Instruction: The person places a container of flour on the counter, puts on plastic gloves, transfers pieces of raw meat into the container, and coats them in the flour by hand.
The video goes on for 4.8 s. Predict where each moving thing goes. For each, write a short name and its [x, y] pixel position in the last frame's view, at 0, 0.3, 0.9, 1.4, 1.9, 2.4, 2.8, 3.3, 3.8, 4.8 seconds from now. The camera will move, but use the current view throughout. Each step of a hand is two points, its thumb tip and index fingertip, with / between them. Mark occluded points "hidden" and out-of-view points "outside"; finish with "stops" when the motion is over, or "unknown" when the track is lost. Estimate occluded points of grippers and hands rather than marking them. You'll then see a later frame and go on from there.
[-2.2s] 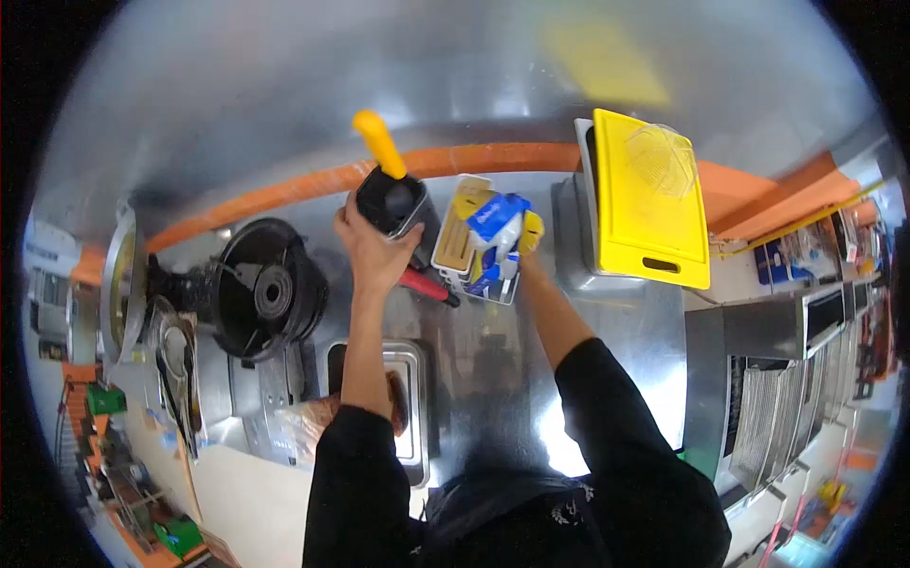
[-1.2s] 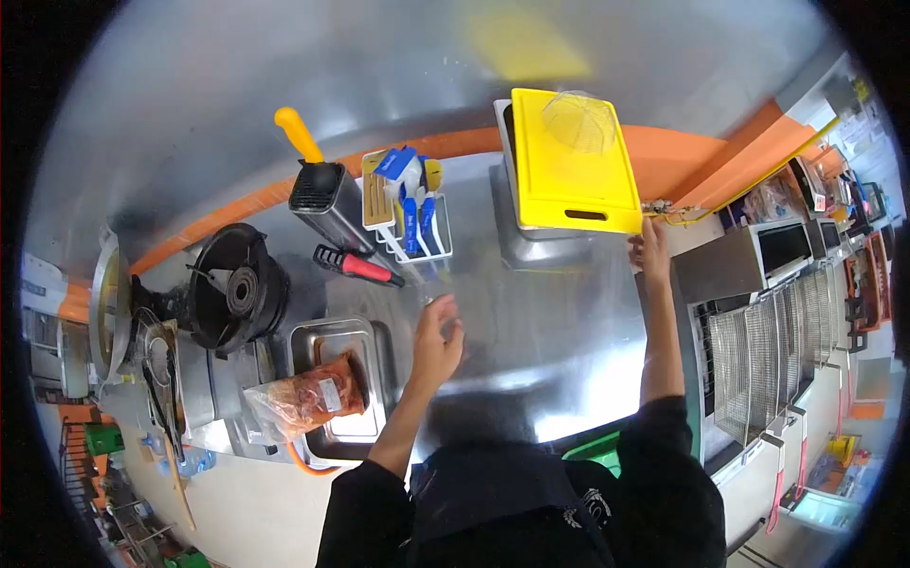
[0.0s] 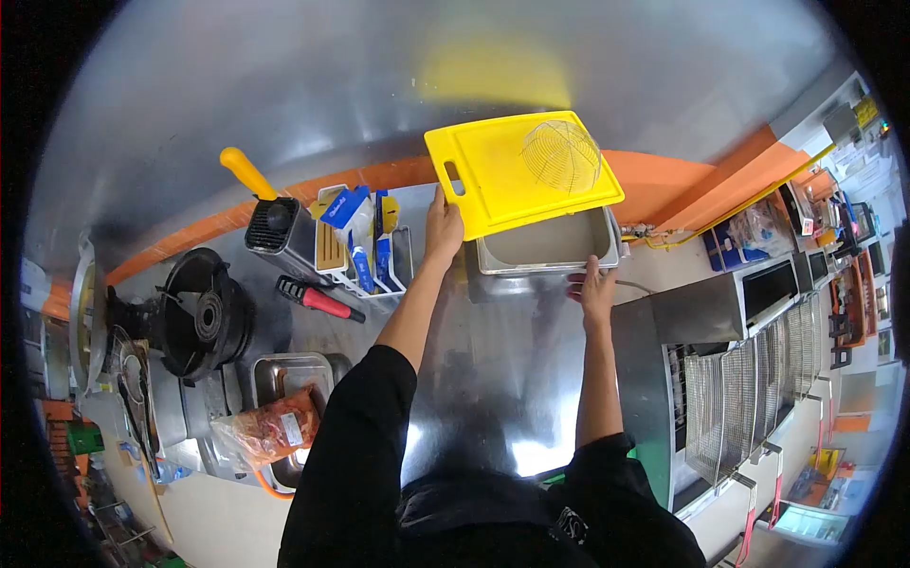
yellow cutting board: [523, 170] [527, 161] [525, 158] [522, 158] [522, 202] stops
large steel container of flour: hidden hidden hidden hidden hidden hidden hidden [458, 392] [468, 455] outside
left hand: [453, 203]/[444, 182] [450, 180]/[444, 167] [442, 174]/[439, 162] [441, 177]/[430, 165] [400, 534]/[409, 522] outside outside/[347, 567] outside outside outside
right hand: [590, 259]/[600, 258] [598, 247]/[589, 248] [591, 244]/[587, 240] [592, 253]/[583, 251] [487, 519]/[480, 510] outside [428, 504]/[429, 495] [424, 439]/[422, 422] [444, 497]/[437, 486] outside

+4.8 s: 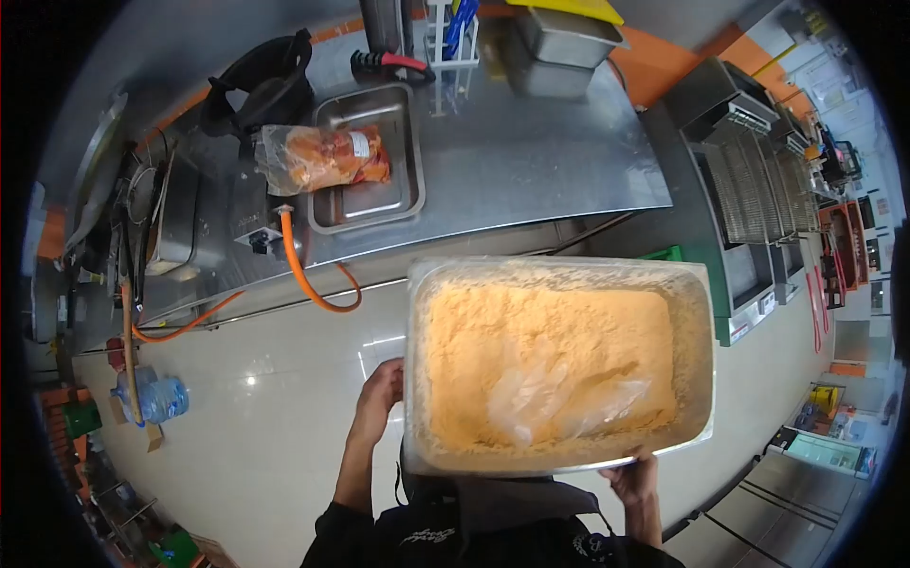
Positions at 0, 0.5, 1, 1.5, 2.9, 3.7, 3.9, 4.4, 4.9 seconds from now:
large steel container of flour: [557, 364] [591, 213] [552, 146] stops
flour-dusted clear plastic glove: [607, 402] [607, 402] [607, 402] [603, 148] [656, 274] [637, 357] [646, 355] hidden hidden
left hand: [383, 365]/[409, 361] [469, 199]/[464, 196] [408, 173]/[394, 150] [330, 311]/[326, 299] [395, 334]/[396, 325] [445, 321]/[447, 322] [447, 121]/[454, 127] [462, 3]/outside [457, 1]/outside
right hand: [632, 446]/[613, 430] [675, 274]/[653, 265] [633, 177]/[644, 169] [627, 143]/[624, 146] [724, 277]/[722, 264] [621, 336]/[626, 334] [612, 329]/[619, 335] [566, 350]/[571, 355] [534, 414]/[538, 423]

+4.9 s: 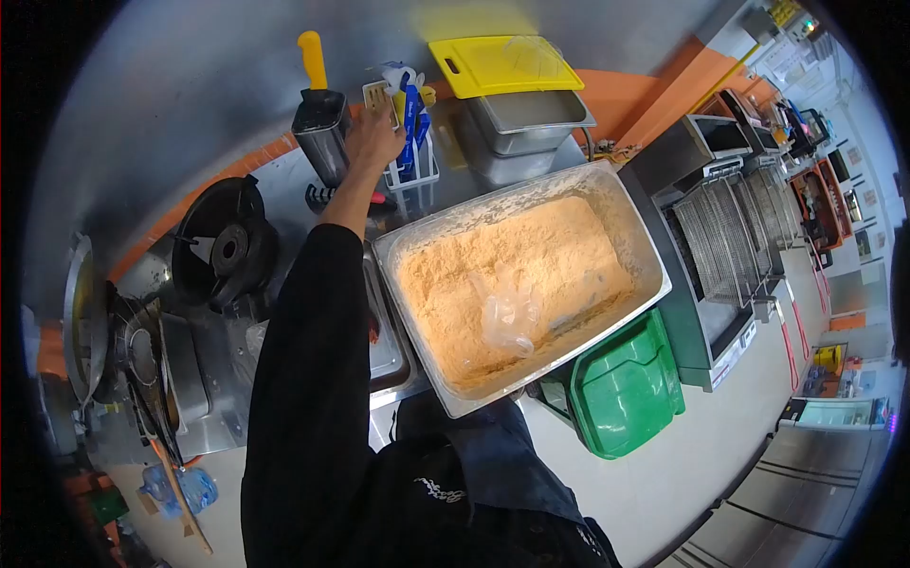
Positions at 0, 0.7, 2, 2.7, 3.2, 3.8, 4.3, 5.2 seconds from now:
blue and yellow glove box: [404, 88] [423, 103] [416, 113] stops
left hand: [402, 130]/[386, 103] [411, 97]/[407, 72] [459, 340]/[421, 300] [465, 492]/[463, 485] [348, 551]/[350, 543] [322, 543]/[324, 534] [329, 536]/[305, 537] [359, 523]/[359, 516]
right hand: [541, 481]/[546, 488] [548, 476]/[553, 480] [559, 339]/[534, 355] [519, 457]/[497, 448] [440, 455]/[443, 461] [401, 494]/[393, 473] [361, 513]/[365, 510] [349, 502]/[340, 485]

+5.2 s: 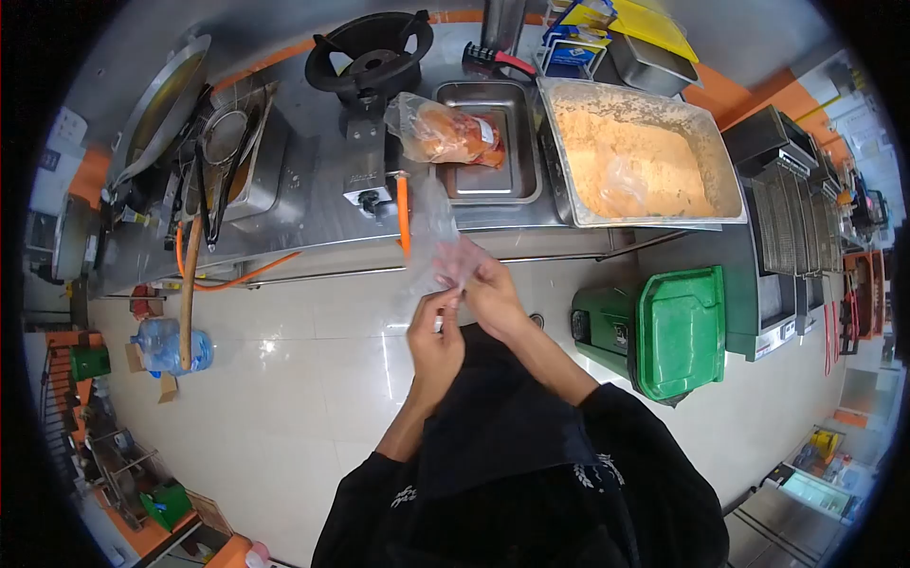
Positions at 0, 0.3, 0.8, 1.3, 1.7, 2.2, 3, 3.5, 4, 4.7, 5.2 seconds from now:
plastic bag of raw meat: [445, 133] [445, 133] [445, 133] [445, 133] [445, 133] [447, 141] [464, 139] [469, 140] [477, 140] [475, 141] [485, 139]
left hand: [452, 300]/[454, 292] [448, 299]/[452, 296] [527, 253]/[525, 254] [571, 247]/[571, 245] [566, 222]/[554, 208] [438, 252]/[430, 235] [412, 392]/[410, 387] [415, 392]/[415, 386] [415, 390]/[414, 385] [418, 386]/[417, 380] [421, 386]/[422, 381]
right hand: [451, 268]/[446, 250] [418, 245]/[410, 210] [450, 220]/[402, 170] [492, 138]/[429, 157] [462, 169]/[438, 143] [406, 118]/[401, 114] [441, 129]/[420, 128] [436, 133]/[427, 127] [439, 131]/[431, 129] [429, 120]/[425, 114] [439, 118]/[433, 118]

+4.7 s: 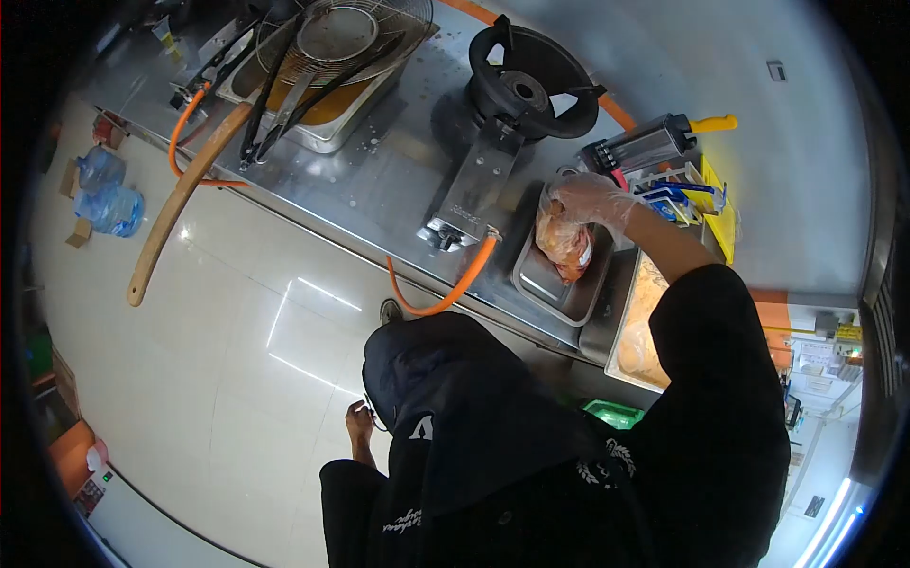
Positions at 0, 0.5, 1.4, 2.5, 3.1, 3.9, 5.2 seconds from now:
piece of raw meat: hidden hidden [569, 221] [766, 312] [763, 336] [735, 432] [729, 427]
left hand: [363, 408]/[363, 400] [368, 409]/[367, 403] [353, 395]/[353, 388] [364, 362]/[365, 352] [390, 374]/[389, 366] [408, 384]/[408, 377] [648, 349]/[648, 338]
right hand: [565, 216]/[561, 203] [562, 211]/[554, 202] [574, 233]/[562, 205] [730, 317]/[743, 311] [740, 339]/[749, 335] [752, 413]/[770, 418] [714, 441]/[716, 431]

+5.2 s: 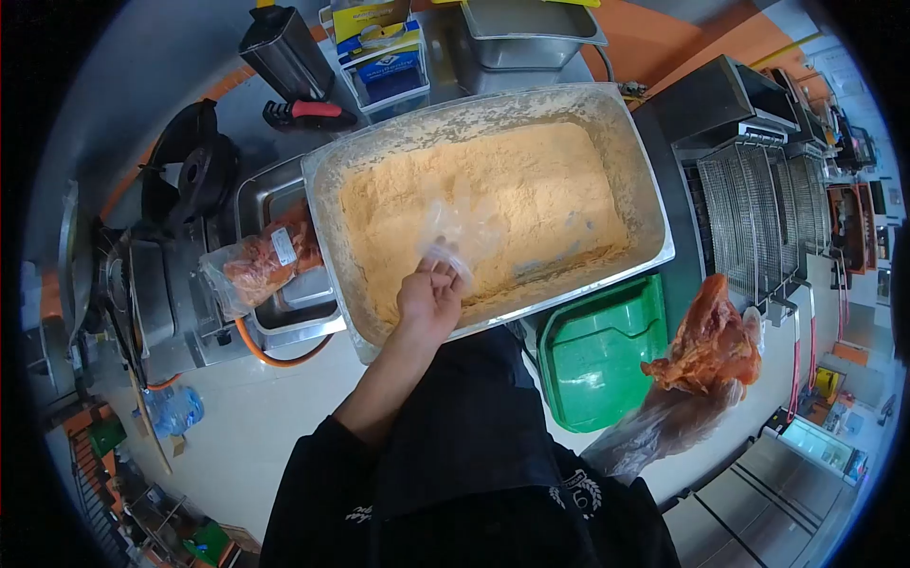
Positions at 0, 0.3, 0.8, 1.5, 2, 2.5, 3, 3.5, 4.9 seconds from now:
piece of raw meat: [707, 341] [692, 331] [666, 323] [633, 337] [629, 336] [561, 257] [531, 299] [531, 299] hidden
left hand: [445, 271]/[445, 249] [455, 207]/[460, 201] [458, 183]/[444, 163] [381, 167]/[421, 157] [352, 172]/[437, 137] [281, 206]/[372, 121] [295, 236]/[336, 134] [416, 121]/[454, 55] [535, 213]/[529, 192]
right hand: [695, 370]/[706, 332] [702, 351]/[707, 311] [701, 333]/[700, 288] [679, 326]/[671, 276] [666, 317]/[645, 260] [594, 233]/[596, 211] [602, 191]/[636, 171] [525, 151]/[563, 104] unknown

